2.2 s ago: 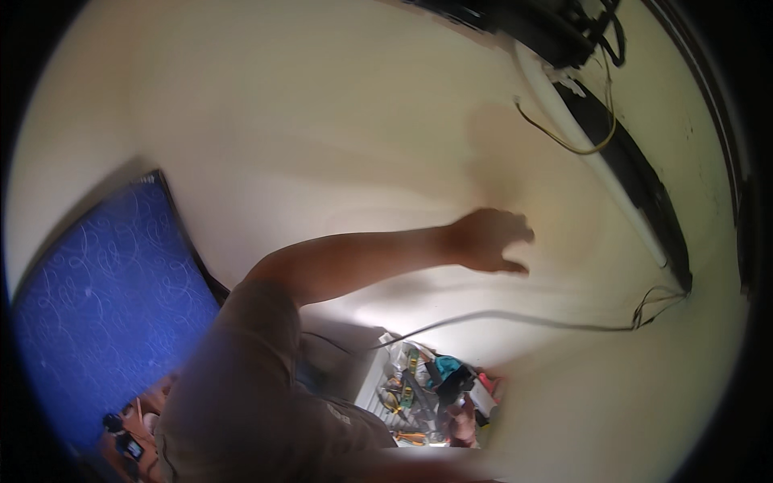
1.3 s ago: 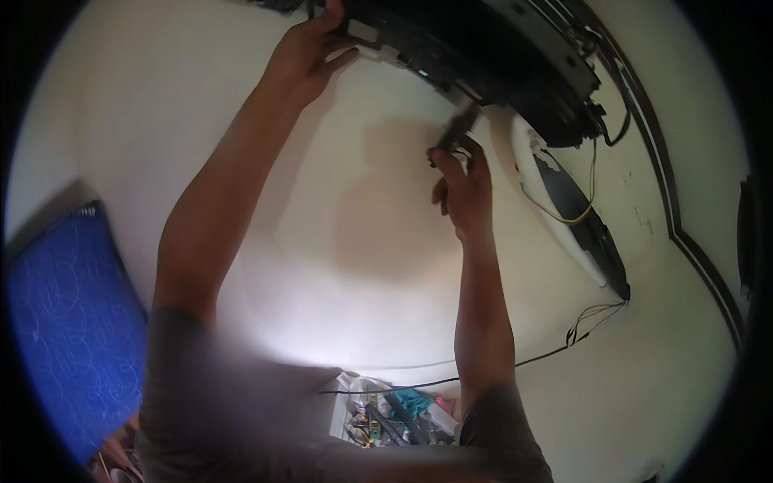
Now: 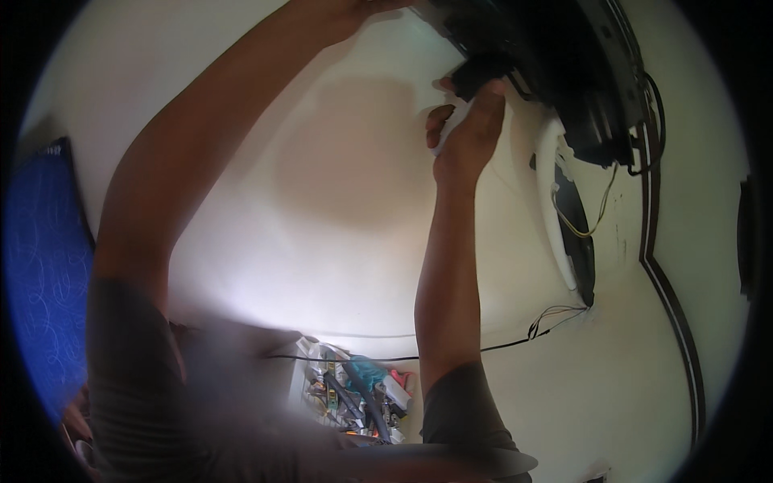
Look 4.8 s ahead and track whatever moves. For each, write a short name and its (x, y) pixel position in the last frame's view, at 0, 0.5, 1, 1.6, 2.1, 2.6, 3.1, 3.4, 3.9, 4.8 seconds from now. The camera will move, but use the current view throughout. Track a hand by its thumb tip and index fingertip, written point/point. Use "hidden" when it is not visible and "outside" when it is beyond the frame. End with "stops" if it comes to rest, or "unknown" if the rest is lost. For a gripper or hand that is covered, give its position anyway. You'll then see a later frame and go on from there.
white wrapping tape roll: (453, 118) (419, 196) hidden hidden (527, 285) (513, 231) (512, 227) (511, 228) (514, 236) (550, 231)
black power cable: (393, 359) (393, 359) (449, 363) (476, 287) (475, 268) (449, 257) (470, 237) (487, 273) (490, 215) (484, 206)
left hand: outside (399, 165)/(400, 163) (389, 345)/(386, 337) (425, 284)/(418, 284) (556, 186)/(551, 176) (534, 185)/(540, 179) (533, 180)/(538, 164) (515, 216)/(500, 214) (538, 203)/(525, 194) (541, 207)/(532, 195)
right hand: (506, 84)/(470, 79) (379, 194)/(445, 156) (435, 355)/(440, 353) (489, 281)/(472, 282) (568, 259)/(541, 246) (559, 205)/(526, 192) (559, 201)/(529, 191) (558, 199)/(528, 199) (557, 209)/(537, 201) (557, 218)/(565, 192)

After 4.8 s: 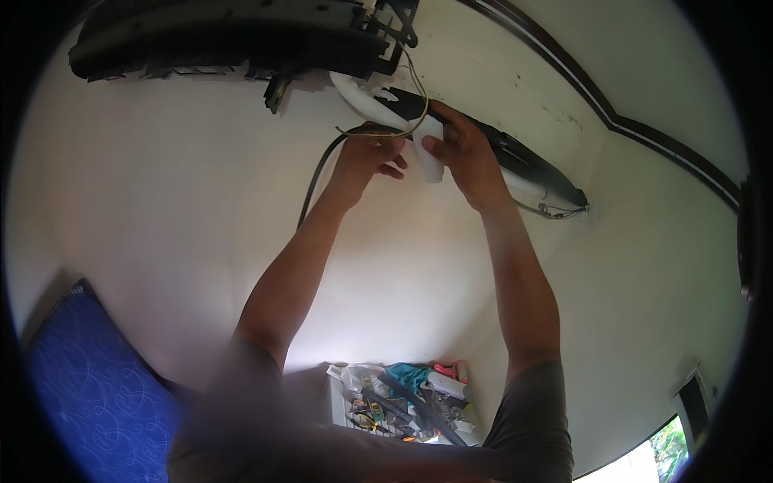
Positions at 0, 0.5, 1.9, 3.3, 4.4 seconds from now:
white wrapping tape roll: (430, 155) (413, 164) (432, 138) (386, 90) (407, 85)
black power cable: (316, 175) (327, 169) (307, 166) (306, 145) (310, 145)
left hand: (402, 141)/(402, 136) (411, 153)/(408, 132) (386, 122)/(367, 122) (386, 124)/(386, 103) (389, 120)/(390, 100)
right hand: (422, 139)/(423, 112) (409, 154)/(421, 110) (433, 144)/(423, 95) (398, 117)/(395, 99) (408, 77)/(409, 75)

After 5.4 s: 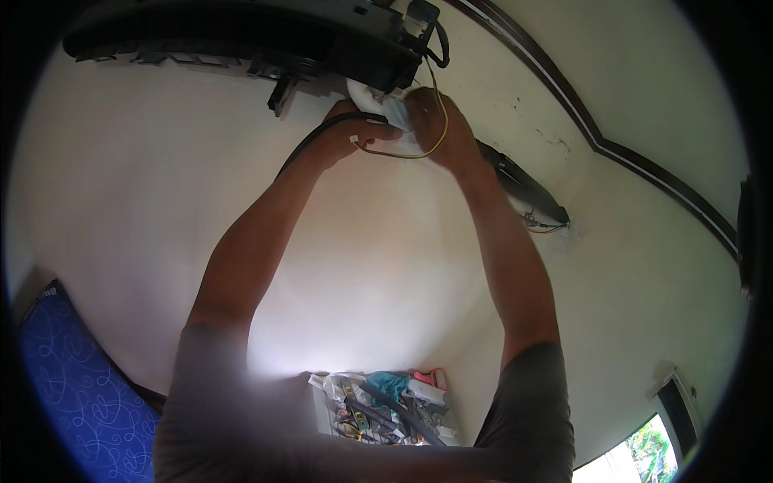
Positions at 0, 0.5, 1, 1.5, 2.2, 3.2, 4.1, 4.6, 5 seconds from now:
white wrapping tape roll: (405, 111) (394, 124) (383, 137) (409, 107) (399, 97) (397, 97) (378, 142) (384, 119) (374, 118)
black power cable: (306, 142) (310, 131) (312, 137) (322, 133) (312, 195) (291, 143) (282, 146) (274, 142) (278, 139)
left hand: (397, 136)/(387, 131) (392, 126)/(379, 136) (384, 128)/(393, 121) (388, 109)/(390, 102) (363, 122)/(372, 104) (374, 133)/(380, 111) (375, 137)/(369, 147) (378, 105)/(382, 87) (382, 102)/(386, 87)
right hand: (409, 113)/(410, 103) (395, 144)/(396, 133) (402, 161)/(396, 142) (422, 119)/(412, 98) (410, 111)/(405, 93) (407, 98)/(394, 101) (386, 150)/(387, 133) (402, 139)/(401, 131) (384, 148)/(377, 129)

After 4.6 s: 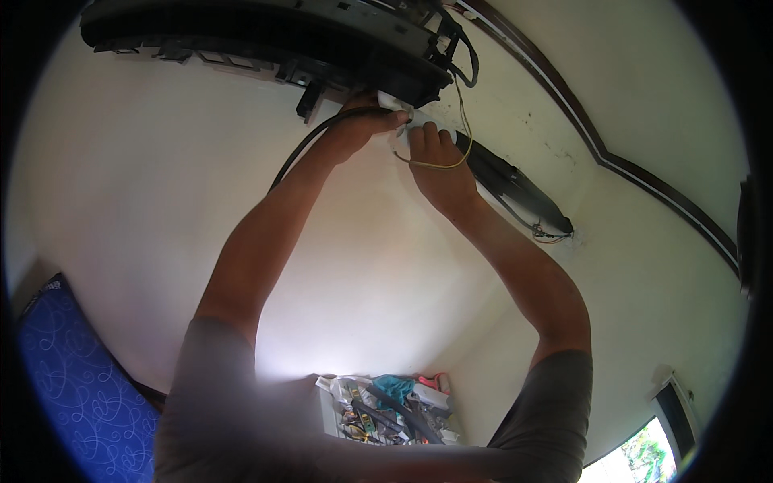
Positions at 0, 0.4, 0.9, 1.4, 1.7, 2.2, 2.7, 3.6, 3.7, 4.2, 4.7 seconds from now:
white wrapping tape roll: (406, 130) (397, 129) (421, 116) (427, 108) (416, 106) hidden hidden (387, 143) (391, 140) (384, 130) (407, 116)
black power cable: (300, 147) (300, 144) (312, 142) (308, 152) (317, 152) (319, 142) (309, 144) (302, 150) (307, 161) (301, 144) (314, 152)
left hand: (403, 117)/(405, 99) (405, 114)/(408, 100) (403, 108)/(400, 92) (407, 101)/(398, 87) (408, 96)/(401, 84) (412, 122)/(409, 106) (389, 134)/(390, 107) (392, 126)/(387, 141) (387, 122)/(389, 135) (396, 110)/(402, 98) (393, 115)/(399, 99)
right hand: (422, 151)/(423, 143) (405, 159)/(400, 140) (428, 122)/(431, 109) (425, 112)/(427, 110) (415, 104)/(411, 97) (405, 95)/(402, 94) (418, 110)/(407, 112) (392, 147)/(400, 137) (393, 150)/(402, 141) (394, 152)/(395, 138) (411, 126)/(418, 116)

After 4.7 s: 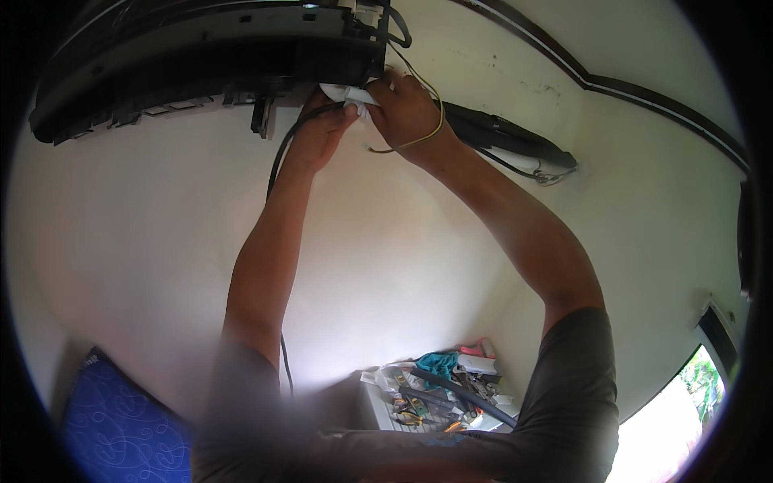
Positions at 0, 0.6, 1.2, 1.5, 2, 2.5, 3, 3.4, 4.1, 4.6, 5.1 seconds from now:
white wrapping tape roll: (360, 97) (369, 81) (373, 87) (366, 95) (369, 105) (373, 116) (376, 126) (369, 138) (388, 99) (390, 86) (384, 116)
black power cable: (277, 164) (297, 163) (299, 159) (298, 166) (292, 162) (317, 194) stops
left hand: (348, 100)/(349, 82) (356, 89)/(343, 73) (359, 82)/(347, 67) (355, 92)/(347, 76) (355, 116)/(350, 99) (373, 131)/(365, 134) (417, 153)/(404, 139) (446, 108)/(449, 119) (456, 116)/(444, 110) (422, 128)/(409, 104) (396, 127)/(376, 96)
right hand: (368, 106)/(371, 94) (381, 91)/(372, 74) (387, 85)/(374, 79) (374, 98)/(376, 90) (373, 88)/(372, 89) (399, 96)/(395, 82) (392, 137)/(396, 122) (389, 146)/(392, 138) (408, 126)/(406, 110) (409, 96)/(397, 78) (398, 82)/(408, 91)

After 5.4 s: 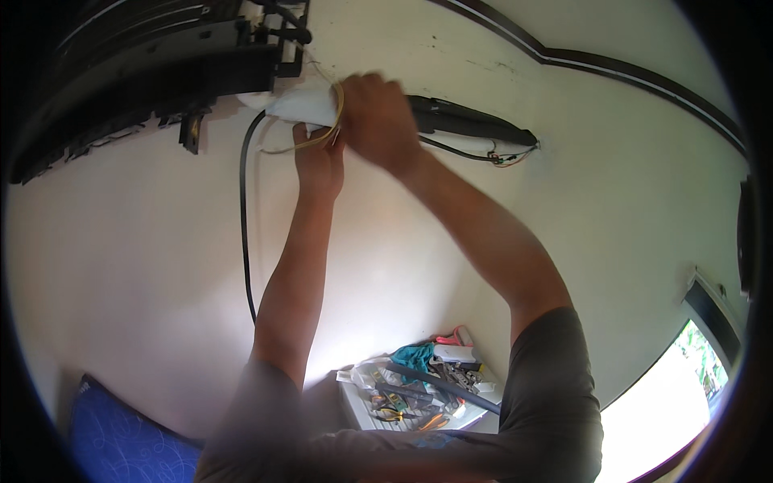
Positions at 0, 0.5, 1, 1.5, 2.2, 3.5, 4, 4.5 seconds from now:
white wrapping tape roll: (316, 129) (339, 145) (339, 126) (341, 94) (336, 84) (341, 160) (352, 79) hidden
left hand: (325, 122)/(314, 108) (322, 133)/(338, 138) (410, 134)/(395, 113) (397, 102)/(383, 97) (343, 130)/(318, 92) (414, 107)/(401, 101) (408, 108)/(380, 88) (363, 127)/(340, 95)
right hand: (344, 112)/(343, 103) (348, 151)/(349, 128) (358, 140)/(356, 127) (369, 115)/(358, 105) (344, 84)/(352, 90) (369, 173)/(365, 163) (363, 82)/(357, 67) (362, 76)/(371, 80)

